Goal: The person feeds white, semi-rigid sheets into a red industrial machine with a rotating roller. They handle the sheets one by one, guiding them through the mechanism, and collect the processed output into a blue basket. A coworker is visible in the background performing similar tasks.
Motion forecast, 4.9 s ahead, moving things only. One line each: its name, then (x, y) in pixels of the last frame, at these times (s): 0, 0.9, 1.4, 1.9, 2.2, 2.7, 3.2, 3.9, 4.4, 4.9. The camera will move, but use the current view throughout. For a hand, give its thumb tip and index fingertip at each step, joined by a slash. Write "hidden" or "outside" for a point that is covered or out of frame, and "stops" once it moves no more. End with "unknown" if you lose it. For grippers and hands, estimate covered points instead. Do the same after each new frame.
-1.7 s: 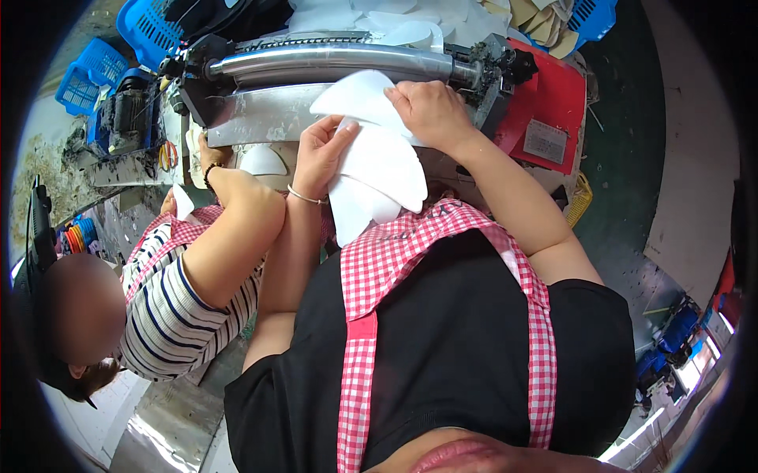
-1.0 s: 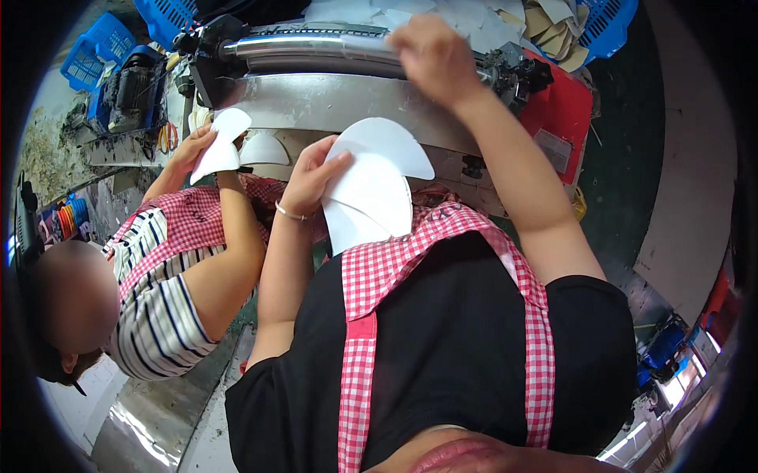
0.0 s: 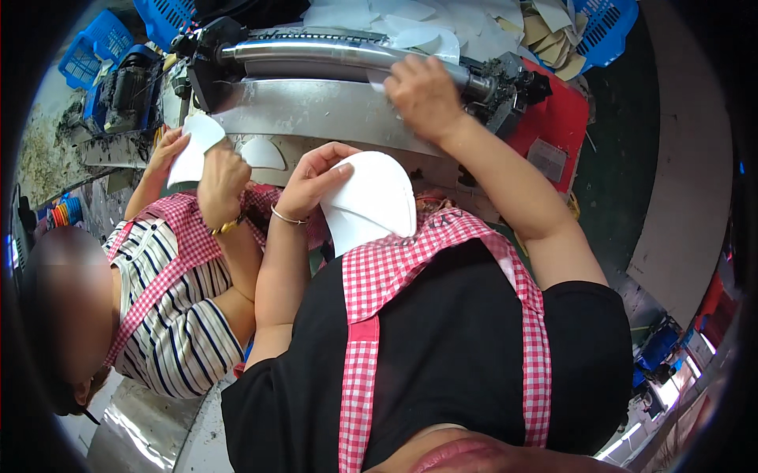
stack of white curved sheets: (370, 201) (411, 190) (381, 187) (383, 164) (378, 159) (380, 155) (365, 178) (384, 145) (378, 170) (399, 161)
white curved sheet: hidden hidden (394, 118) (379, 83) hidden hidden hidden hidden hidden hidden
white curved sheet: hidden hidden hidden hidden hidden (397, 101) (396, 103) (429, 30) (429, 30) hidden
white curved sheet: hidden hidden hidden hidden hidden hidden hidden hidden (386, 99) (379, 52)
left hand: (352, 168)/(362, 160) (367, 182)/(370, 163) (351, 120)/(349, 127) (334, 125)/(332, 124) (345, 107)/(342, 116) (363, 105)/(348, 114) (332, 144)/(346, 151) (357, 114)/(359, 119) (357, 114)/(349, 119) (344, 148)/(369, 140)
right hand: (390, 96)/(395, 90) outside (413, 91)/(424, 94) (408, 100)/(409, 99) (408, 91)/(410, 78) (411, 50)/(416, 43) (398, 125)/(401, 123) (407, 110)/(411, 121) (415, 91)/(432, 100) (411, 69)/(409, 66)

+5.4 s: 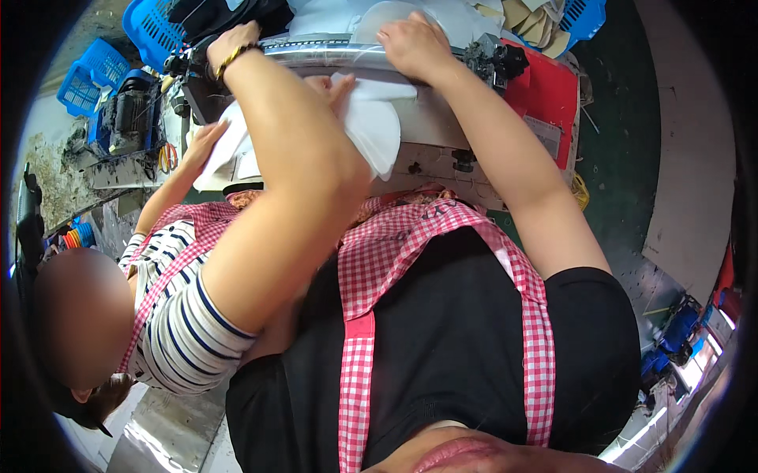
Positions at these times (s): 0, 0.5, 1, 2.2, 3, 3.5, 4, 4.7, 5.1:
stack of white curved sheets: (372, 136) (371, 202) (379, 204) (372, 168) (357, 148) (358, 129) (350, 141) (362, 129) (354, 151)
left hand: (349, 79)/(332, 97) (330, 153)/(336, 170) (365, 162)/(370, 162) (344, 114)/(345, 128) (328, 113)/(330, 122) (345, 80)/(341, 91) (318, 110)/(321, 112) (345, 85)/(346, 96) (324, 127)/(315, 112)
right hand: (380, 43)/(393, 41) (398, 102)/(402, 94) (374, 30)/(376, 31) (394, 91)/(402, 88) (379, 84)/(389, 75) (377, 35)/(382, 33) (368, 83)/(376, 76) (382, 37)/(386, 35) (378, 86)/(386, 80)

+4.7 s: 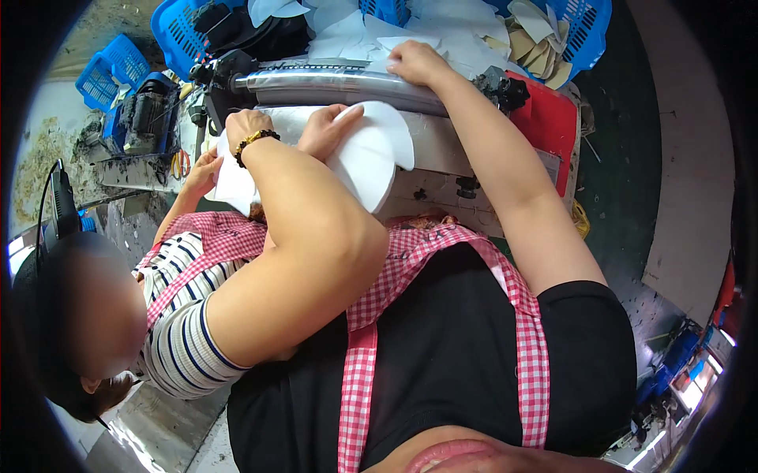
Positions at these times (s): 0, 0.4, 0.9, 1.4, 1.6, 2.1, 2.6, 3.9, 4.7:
stack of white curved sheets: (370, 154) (363, 174) (379, 158) (371, 186) (392, 178) (390, 168) (386, 181) (377, 177) (368, 184)
white curved sheet: hidden (363, 133) (388, 110) (387, 112) hidden hidden hidden hidden hidden
left hand: (355, 111)/(356, 121) (336, 150)/(327, 136) (357, 156)/(352, 137) (345, 135)/(341, 130) (342, 141)/(345, 138) (358, 138)/(358, 142) (357, 165)/(359, 163) (351, 177)/(350, 164) (313, 150)/(328, 143)
right hand: (391, 65)/(394, 63) (386, 113)/(394, 107) (387, 66)/(399, 67) (390, 118)/(393, 107) (399, 146)/(388, 148) (391, 144)/(394, 129) (392, 128)/(404, 132) (383, 125)/(383, 124) (384, 144)/(386, 142)

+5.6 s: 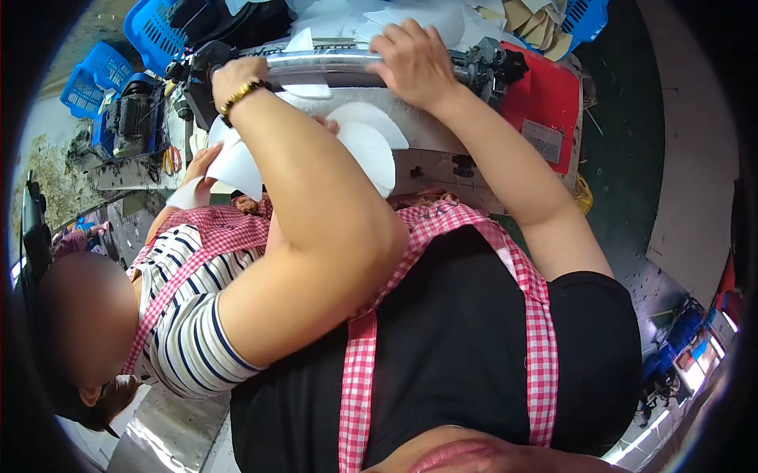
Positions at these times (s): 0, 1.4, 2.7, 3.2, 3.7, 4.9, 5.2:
stack of white curved sheets: (367, 148) (376, 150) (359, 148) (393, 153) (392, 163) (397, 158) (385, 129)
white curved sheet: hidden hidden hidden (398, 104) (387, 120) hidden hidden
left hand: (340, 138)/(323, 123) (351, 133)/(359, 132) (323, 129)/(326, 123) (358, 109)/(351, 127) (362, 145)/(366, 153) (365, 108)/(360, 118) (362, 97)/(361, 100)
right hand: (375, 56)/(374, 52) (374, 93)/(386, 92) (370, 79)/(367, 78) (361, 44)/(353, 43) (380, 95)/(391, 100) (365, 53)/(362, 48) (379, 37)/(376, 34)

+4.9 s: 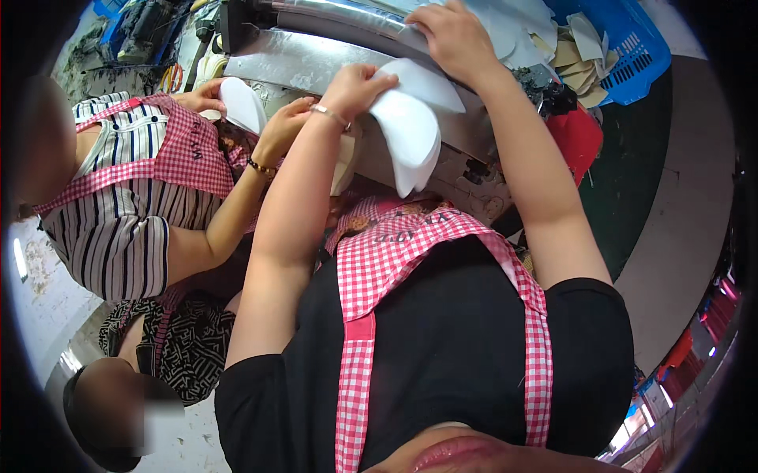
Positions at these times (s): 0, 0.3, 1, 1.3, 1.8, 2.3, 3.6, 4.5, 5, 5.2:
stack of white curved sheets: (407, 140) (408, 107) (413, 90) (425, 130) (427, 124) (394, 125) (392, 135) (418, 94) (414, 94) (387, 128)
left hand: (394, 80)/(383, 89) (397, 67)/(392, 71) (387, 58)/(392, 51) (395, 108)/(401, 98) (398, 101)/(398, 95) (393, 68)/(367, 84) (382, 68)/(371, 66) (373, 32)/(392, 35) (355, 76)/(363, 73) (376, 61)/(376, 60)
right hand: (420, 27)/(418, 22) (434, 18)/(432, 16) (427, 71)/(429, 60) (441, 116)/(430, 104) (449, 99)/(451, 99) (450, 20)/(450, 19) (422, 34)/(425, 33) (424, 13)/(412, 5) (445, 64)/(446, 67) (433, 84)/(437, 84)

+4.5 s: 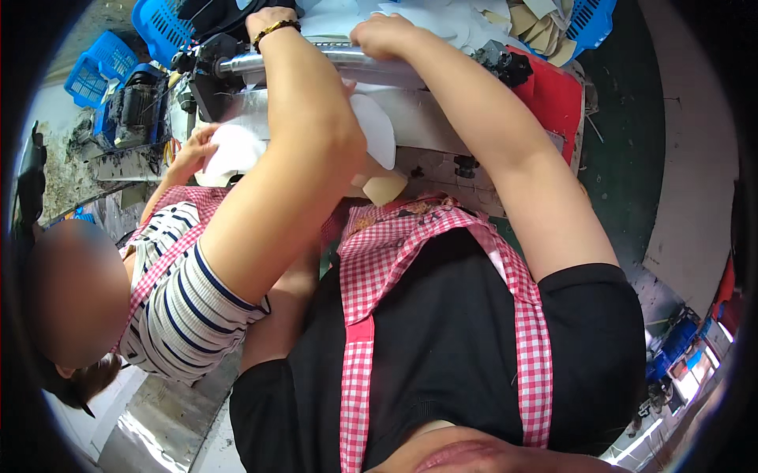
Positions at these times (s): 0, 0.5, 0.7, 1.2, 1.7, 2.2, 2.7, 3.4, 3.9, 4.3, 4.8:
stack of white curved sheets: (374, 130) (376, 127) (369, 159) (405, 157) (404, 158) (402, 159) (379, 153) (407, 140) (418, 169) (408, 170) (382, 115)
white curved sheet: hidden hidden hidden hidden hidden hidden (355, 115) (387, 57) hidden hidden hidden
white curved sheet: hidden hidden hidden hidden hidden hidden hidden outside (384, 101) (395, 93) hidden
left hand: (317, 97)/(337, 86) (323, 131)/(330, 124) (340, 106)/(341, 103) (373, 135)/(382, 134) (384, 129)/(387, 131) (380, 130)/(388, 134) (344, 145)/(361, 140) (388, 109)/(384, 125) (385, 133)/(389, 143) (392, 153)/(402, 152) (357, 92)/(351, 108)
right hand: (364, 47)/(352, 42) (393, 91)/(395, 93) (386, 115)/(389, 114) (422, 16)/(413, 10) (428, 42)/(416, 25) (383, 28)/(378, 25) (396, 41)/(397, 22) (427, 10)/(416, 2) (414, 72)/(388, 83) (410, 98)/(408, 106) (381, 42)/(373, 39)

